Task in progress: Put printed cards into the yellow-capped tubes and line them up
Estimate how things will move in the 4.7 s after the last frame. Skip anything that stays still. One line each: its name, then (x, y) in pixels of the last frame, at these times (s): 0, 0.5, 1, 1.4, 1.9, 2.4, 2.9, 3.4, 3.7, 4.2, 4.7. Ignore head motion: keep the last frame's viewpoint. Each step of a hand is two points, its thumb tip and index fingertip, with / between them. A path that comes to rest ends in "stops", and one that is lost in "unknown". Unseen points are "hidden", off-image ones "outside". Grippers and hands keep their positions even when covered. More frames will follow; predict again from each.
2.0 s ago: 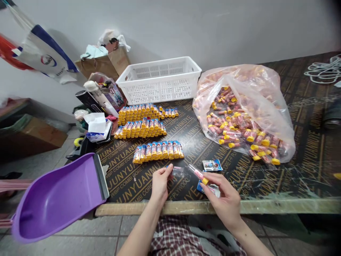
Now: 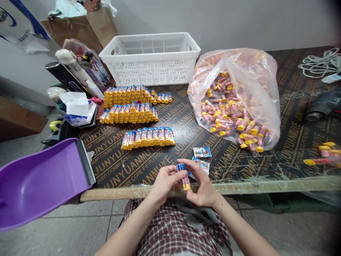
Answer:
yellow-capped tube: (184, 179) (183, 177) (161, 135) (164, 132) hidden hidden hidden hidden hidden hidden hidden
blue printed sleeve: (183, 174) (182, 171) (160, 130) (164, 128) hidden hidden hidden hidden hidden hidden hidden
yellow-capped tube: hidden hidden hidden hidden hidden (219, 146) (217, 157) (227, 152) (206, 163) (194, 164) (183, 166)
blue printed sleeve: hidden hidden hidden hidden hidden hidden (192, 173) (185, 165) (179, 157) (176, 157) (173, 155)
left hand: (188, 172)/(186, 173) (187, 171)/(186, 172) (166, 129)/(161, 127) (168, 128)/(165, 125) (195, 171)/(188, 170) (190, 172)/(188, 174) (186, 171)/(188, 167) (188, 163)/(183, 162) (180, 155)/(177, 156) (172, 151)/(171, 156) (179, 155)/(173, 149)
right hand: (191, 190)/(183, 162) (189, 188)/(181, 160) (184, 136)/(186, 126) (179, 133)/(175, 127) (218, 130)/(216, 117) (224, 151)/(218, 146) (219, 159)/(217, 157) (221, 153)/(225, 148) (207, 166)/(210, 159) (199, 175)/(199, 169) (195, 175)/(188, 169)

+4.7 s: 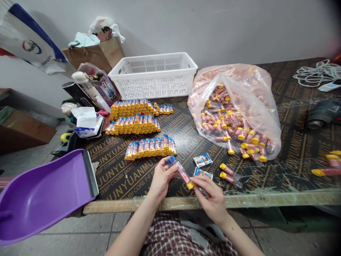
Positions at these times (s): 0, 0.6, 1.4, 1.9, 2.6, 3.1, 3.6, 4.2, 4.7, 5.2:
yellow-capped tube: (185, 176) (191, 188) (189, 184) (160, 144) hidden hidden hidden hidden hidden hidden
blue printed sleeve: (175, 165) (189, 181) (187, 178) (159, 139) hidden hidden hidden hidden hidden hidden
yellow-capped tube: (231, 179) (231, 179) (231, 179) (231, 179) (231, 178) (229, 178) (227, 179) (197, 172) (187, 175) (184, 179)
blue printed sleeve: hidden hidden hidden hidden hidden (198, 183) (185, 171) (177, 168) stops
stack of blue printed sleeves: (204, 174) (204, 174) (204, 174) (204, 174) (204, 174) (209, 178) stops
left hand: (180, 166)/(174, 159) (195, 179)/(195, 181) (192, 176)/(191, 183) (166, 137)/(159, 134) (198, 186)/(191, 186) (191, 181)/(191, 185) (186, 175)/(179, 167) (175, 162)/(174, 167) (170, 160)/(170, 166) (181, 166)/(176, 162)
right hand: (197, 186)/(189, 180) (198, 197)/(190, 169) (193, 194)/(191, 165) (196, 179)/(199, 157) (220, 175)/(218, 167) (207, 183)/(206, 170) (229, 180)/(221, 170) (204, 182)/(200, 173) (197, 189)/(191, 179) (194, 188)/(188, 177)

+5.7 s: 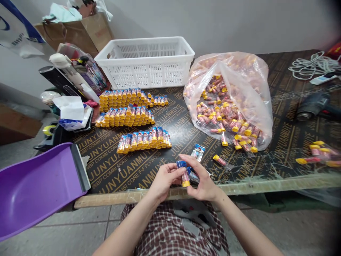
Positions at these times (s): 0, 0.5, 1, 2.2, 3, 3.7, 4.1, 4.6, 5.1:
yellow-capped tube: (222, 161) (222, 161) (222, 161) (222, 161) (225, 159) (206, 160) (211, 163) (199, 163) (194, 164)
blue printed sleeve: hidden hidden hidden hidden hidden (191, 171) (188, 166) (176, 158) (175, 158)
left hand: (188, 169)/(187, 169) (190, 171)/(189, 170) (191, 170)/(189, 170) (147, 126)/(144, 127) (192, 174)/(188, 175) (188, 167)/(179, 164) (184, 166)/(180, 169) (176, 155)/(173, 157) (171, 154)/(170, 158)
right hand: (191, 185)/(181, 159) (191, 187)/(185, 160) (191, 186)/(187, 158) (179, 134)/(179, 127) (216, 157)/(215, 150) (207, 164)/(208, 158) (212, 167)/(213, 161) (205, 173)/(204, 167) (200, 176)/(198, 168)

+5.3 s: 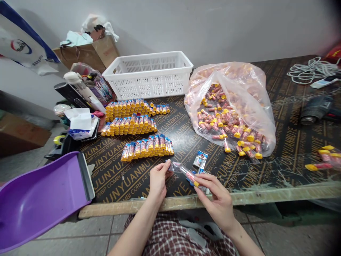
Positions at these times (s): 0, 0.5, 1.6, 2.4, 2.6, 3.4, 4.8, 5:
yellow-capped tube: (189, 176) (184, 177) (188, 183) (144, 145) hidden hidden hidden hidden
blue printed sleeve: (176, 167) (173, 165) (186, 177) (146, 139) hidden hidden hidden hidden
yellow-capped tube: (226, 144) (226, 144) (226, 144) (226, 144) (226, 144) (223, 154) (187, 177) (186, 181)
blue printed sleeve: hidden hidden hidden hidden hidden (194, 180) (176, 167) (179, 171)
left hand: (172, 160)/(171, 165) (181, 168)/(178, 164) (190, 178)/(191, 183) (148, 139)/(143, 137) (149, 139)/(147, 141) (188, 176)/(187, 178) (181, 166)/(178, 162) (188, 177)/(184, 168)
right hand: (199, 188)/(194, 180) (195, 185)/(189, 178) (193, 193)/(185, 166) (172, 143)/(172, 135) (185, 146)/(186, 135) (224, 158)/(225, 153) (198, 186)/(191, 178) (195, 187)/(195, 168)

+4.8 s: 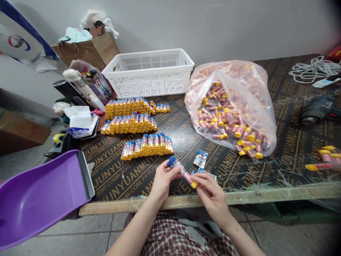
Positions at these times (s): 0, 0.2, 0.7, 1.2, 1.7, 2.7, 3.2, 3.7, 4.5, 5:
yellow-capped tube: (188, 176) (186, 181) (191, 190) (188, 188) (138, 149) hidden hidden hidden hidden hidden
blue printed sleeve: (176, 166) (179, 170) (188, 182) (187, 181) (139, 144) hidden hidden hidden hidden hidden
yellow-capped tube: hidden hidden hidden hidden hidden hidden hidden hidden (238, 143) (192, 171)
blue printed sleeve: hidden hidden hidden hidden hidden hidden hidden (196, 179) (181, 170) (171, 165)
left hand: (181, 165)/(178, 161) (188, 176)/(184, 167) (193, 182)/(193, 185) (192, 181)/(192, 183) (148, 145)/(144, 147) (142, 126)/(144, 126) (198, 182)/(190, 179) (190, 177)/(190, 180) (183, 170)/(180, 171) (170, 163)/(168, 166)
right hand: (198, 186)/(191, 177) (195, 186)/(195, 167) (197, 199)/(187, 170) (195, 199)/(187, 169) (177, 162)/(179, 142) (174, 143)/(173, 138) (214, 143)/(212, 137) (207, 182)/(203, 164) (232, 149)/(232, 149) (194, 176)/(194, 171)

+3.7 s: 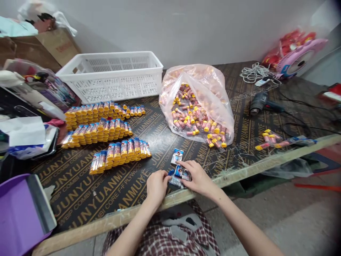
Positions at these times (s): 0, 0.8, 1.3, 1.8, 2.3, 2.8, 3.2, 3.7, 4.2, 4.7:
yellow-capped tube: hidden (207, 137) (167, 171) (161, 171) (154, 177) (157, 180) (160, 185) (160, 185) (142, 178) hidden
blue printed sleeve: (174, 177) (157, 172) (147, 169) (144, 170) (140, 170) (154, 175) (158, 180) (157, 179) (140, 172) hidden
left hand: (169, 176)/(169, 180) (158, 172)/(157, 173) (145, 167)/(145, 171) (138, 166)/(140, 173) (142, 167)/(142, 168) (155, 172)/(158, 176) (161, 177)/(164, 180) (160, 178)/(163, 181) (139, 169)/(142, 174) (102, 146)/(98, 147)
right hand: (184, 178)/(178, 162) (203, 143)/(203, 143) (169, 175)/(169, 171) (168, 178)/(163, 171) (164, 185)/(158, 177) (165, 184)/(161, 161) (168, 193)/(156, 168) (167, 194)/(157, 167) (153, 186)/(153, 155) (156, 151)/(158, 138)

